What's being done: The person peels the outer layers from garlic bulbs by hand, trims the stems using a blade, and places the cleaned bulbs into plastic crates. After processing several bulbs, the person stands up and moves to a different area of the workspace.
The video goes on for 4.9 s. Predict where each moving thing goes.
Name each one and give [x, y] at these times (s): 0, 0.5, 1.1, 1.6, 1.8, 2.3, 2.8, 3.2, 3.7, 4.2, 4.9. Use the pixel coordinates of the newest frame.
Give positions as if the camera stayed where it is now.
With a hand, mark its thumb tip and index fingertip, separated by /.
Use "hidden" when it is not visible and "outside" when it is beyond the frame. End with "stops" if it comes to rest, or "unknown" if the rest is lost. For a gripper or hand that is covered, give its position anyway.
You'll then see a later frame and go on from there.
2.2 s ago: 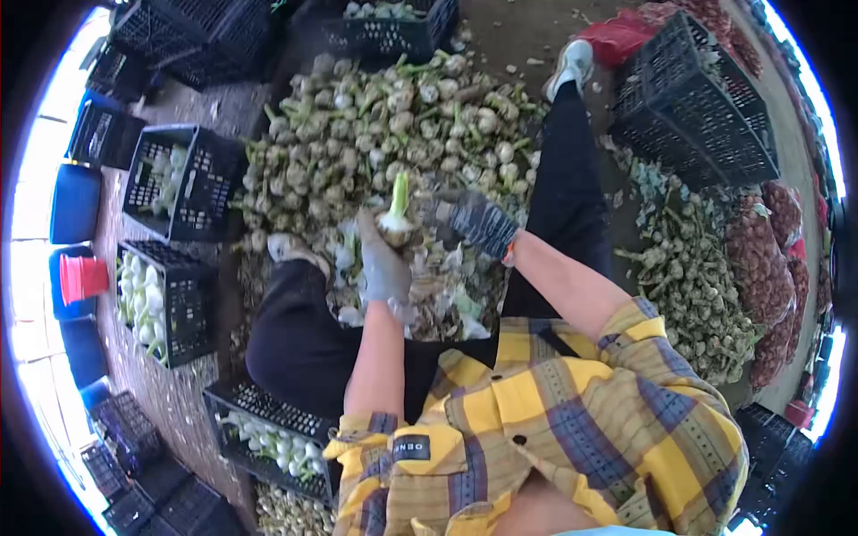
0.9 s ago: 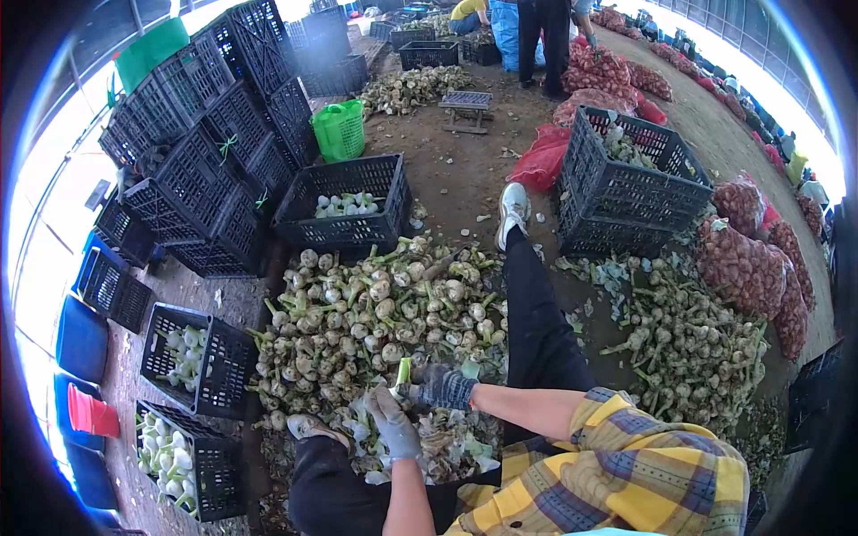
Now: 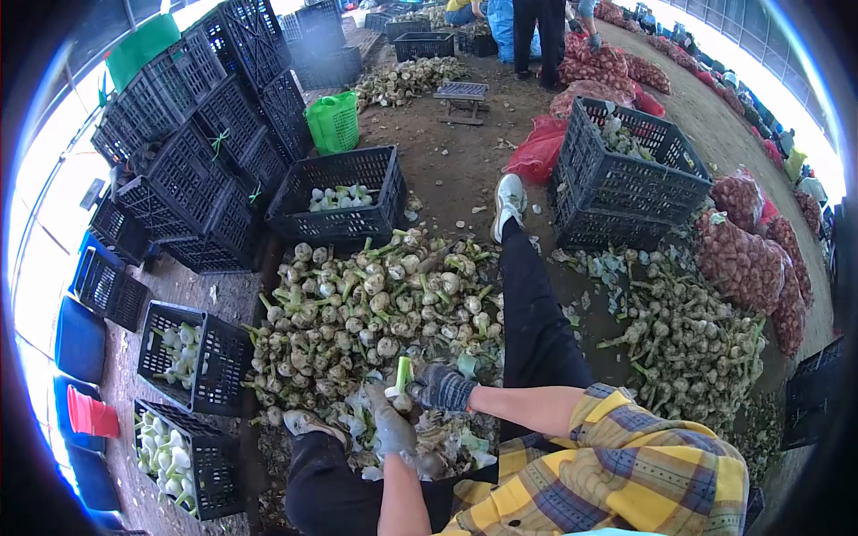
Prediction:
garlic bulb with green stem: [398, 391] [394, 390] [406, 390] [387, 398] [371, 403] [387, 402] [389, 400] [397, 401] [394, 402] [369, 407] [388, 408]
small metal blade: [416, 390] hidden hidden hidden hidden [398, 400] hidden hidden hidden hidden [407, 407]
left hand: [379, 386]/[390, 382] [391, 386]/[384, 380] [389, 386]/[399, 384] [374, 390]/[379, 382] [349, 395]/[364, 389] [367, 394]/[385, 380] [388, 394]/[382, 383] [377, 390]/[379, 379] [375, 389]/[375, 384] [348, 404]/[356, 390] [370, 397]/[386, 396]
right hand: [408, 388]/[416, 382] [409, 381]/[408, 370] [420, 386]/[417, 385] [426, 379]/[419, 373] [428, 367]/[433, 374] [399, 401]/[396, 400] [411, 399]/[411, 387] [413, 387]/[417, 373] [409, 389]/[408, 386] [437, 408]/[426, 390] [398, 410]/[402, 401]

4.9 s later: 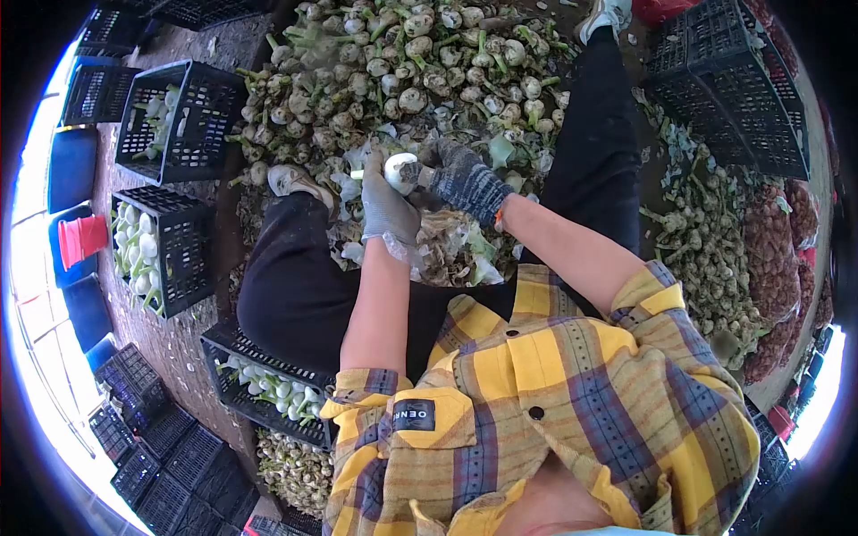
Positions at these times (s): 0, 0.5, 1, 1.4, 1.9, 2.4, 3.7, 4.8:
garlic bulb with green stem: [399, 172] [400, 175] [398, 175] [331, 167] hidden hidden hidden hidden
left hand: [379, 151]/[402, 153] [375, 159]/[403, 157] [372, 159]/[398, 157] [303, 163]/[328, 153] [284, 122]/[312, 111] [404, 95]/[418, 97] [432, 118]/[449, 123] [402, 122]/[428, 121]
right hand: [412, 177]/[420, 167] [413, 181]/[415, 173] [431, 169]/[438, 165] [453, 177]/[454, 171] [521, 130]/[532, 126] [535, 114]/[541, 109] [460, 148]/[455, 133] [445, 131]/[442, 130]

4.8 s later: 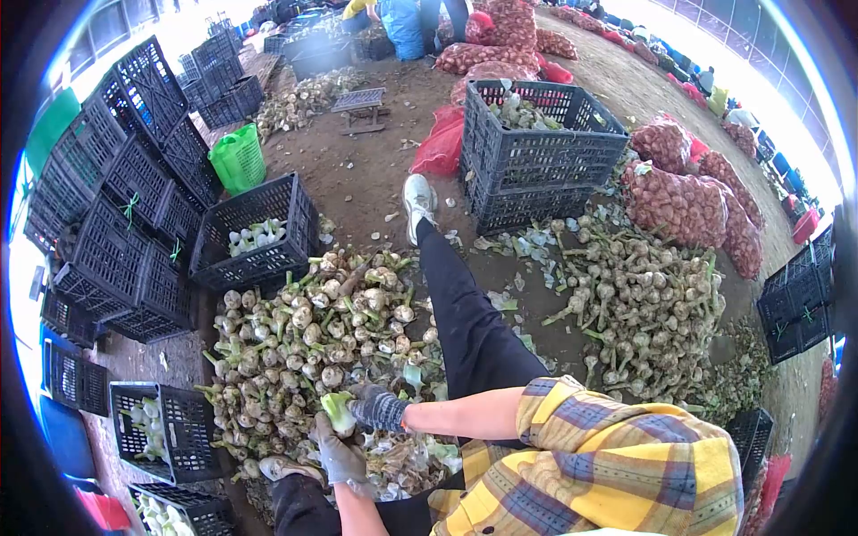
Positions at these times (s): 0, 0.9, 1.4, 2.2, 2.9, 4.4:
garlic bulb with green stem: [341, 417] [322, 429] [320, 433] [338, 433] [325, 431] [326, 434]
small metal blade: hidden hidden [379, 425] [354, 423] hidden [349, 437]
left hand: [318, 415]/[334, 405] [299, 421]/[314, 419] [288, 430]/[307, 415] [317, 423]/[330, 409] [299, 426]/[305, 412] [294, 433]/[312, 421]
right hand: [348, 404]/[348, 403] [354, 403]/[353, 405] [370, 429]/[369, 418] [349, 425]/[349, 423] [352, 412]/[357, 418] [340, 440]/[328, 420]

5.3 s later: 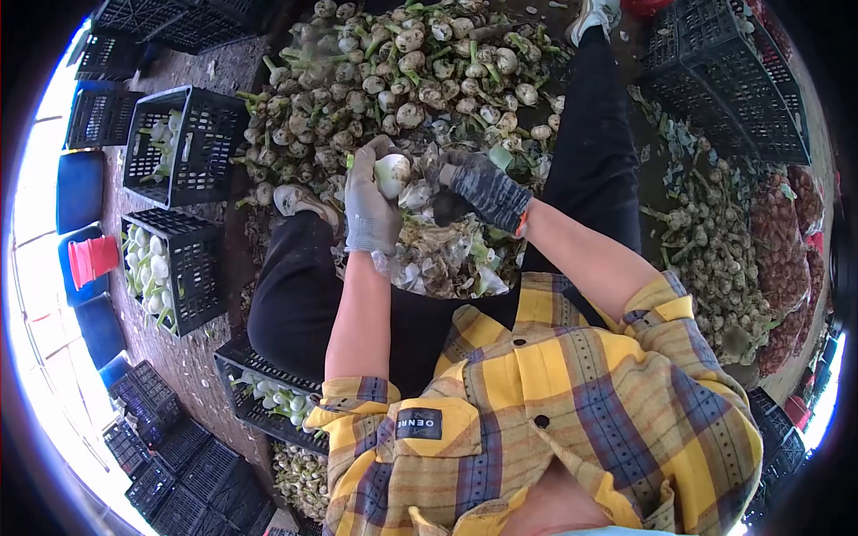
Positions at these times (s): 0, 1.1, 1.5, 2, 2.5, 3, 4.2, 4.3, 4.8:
garlic bulb with green stem: hidden hidden hidden hidden hidden [472, 126] [474, 178] stops
small metal blade: [446, 174] [436, 188] [474, 192] hidden hidden hidden [503, 180] [501, 181] [497, 187]
left hand: [363, 148]/[382, 142] [360, 158]/[374, 152] [391, 164]/[408, 169] [329, 30]/[357, 27] [409, 109]/[422, 109] [471, 131]/[448, 117] [454, 162]/[452, 153] stops
right hand: [430, 167]/[423, 173] [425, 183]/[421, 174] [469, 192]/[470, 190] [509, 128]/[507, 131] [534, 138]/[542, 124] [488, 141]/[473, 108] [493, 175]/[482, 168] [492, 174]/[482, 165] [490, 184]/[484, 173]

